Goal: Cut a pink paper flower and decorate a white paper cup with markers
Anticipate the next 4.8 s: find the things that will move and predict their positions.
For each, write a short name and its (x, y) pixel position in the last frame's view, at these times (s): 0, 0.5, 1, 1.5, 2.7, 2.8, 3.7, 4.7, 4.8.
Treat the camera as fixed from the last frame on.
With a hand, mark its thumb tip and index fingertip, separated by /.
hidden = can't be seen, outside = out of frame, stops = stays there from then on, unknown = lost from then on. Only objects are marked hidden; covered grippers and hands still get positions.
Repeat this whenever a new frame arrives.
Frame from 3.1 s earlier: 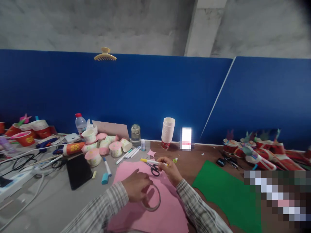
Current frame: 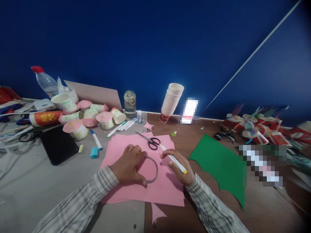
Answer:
white marker with yellow end: (174, 160) (162, 166) (155, 168) (154, 167) (155, 168) (155, 168) (173, 151) (151, 142) (150, 141)
left hand: (144, 182)/(149, 155) (145, 182)/(149, 157) (145, 183)/(149, 157) (140, 163)/(143, 154) (138, 161)/(143, 154) (140, 168)/(144, 154) (143, 179)/(146, 161) (145, 180)/(145, 163) (145, 182)/(145, 162)
right hand: (170, 161)/(163, 155) (155, 178)/(151, 159) (148, 185)/(146, 160) (148, 183)/(145, 160) (148, 184)/(146, 163) (148, 185)/(145, 162) (178, 148)/(167, 145) (147, 140)/(152, 149) (145, 139)/(150, 148)

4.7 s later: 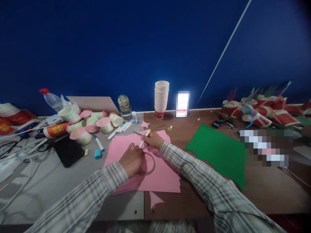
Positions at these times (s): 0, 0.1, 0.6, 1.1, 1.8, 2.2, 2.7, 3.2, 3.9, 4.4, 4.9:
white marker with yellow end: (145, 138) (144, 138) (152, 155) (152, 159) (162, 144) (151, 140) (140, 139) (137, 138) (158, 144) (166, 181) (145, 201)
right hand: (141, 137)/(146, 145) (140, 136)/(144, 144) (149, 166)/(145, 152) (148, 172)/(144, 156) (157, 146)/(153, 140) (148, 138)/(146, 143) (137, 136)/(139, 145) (132, 138)/(137, 144) (155, 143)/(156, 151) (159, 179)/(159, 178) (141, 204)/(135, 197)

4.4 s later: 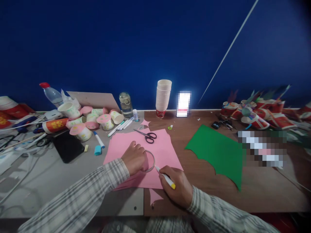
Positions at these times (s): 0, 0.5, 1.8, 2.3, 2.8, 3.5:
white marker with yellow end: (166, 178) (146, 197) (175, 154) (163, 171) (145, 197) (138, 191)
right hand: (159, 176)/(159, 175) (141, 200)/(136, 193) (172, 156)/(167, 153) (157, 176)/(153, 176) (139, 200)/(134, 190) (135, 188)/(133, 179)

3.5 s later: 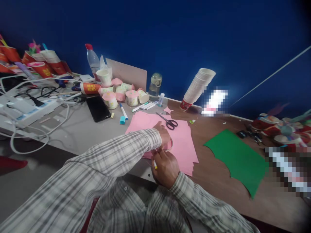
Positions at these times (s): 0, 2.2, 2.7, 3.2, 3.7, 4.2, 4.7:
white marker with yellow end: (155, 162) (152, 121) (152, 122) (162, 118) (189, 129) (169, 146) hidden
right hand: (152, 159)/(151, 151) (148, 122)/(153, 125) (148, 126)/(153, 129) (158, 119)/(160, 125) (186, 126)/(183, 129) (170, 155)/(163, 146) unknown

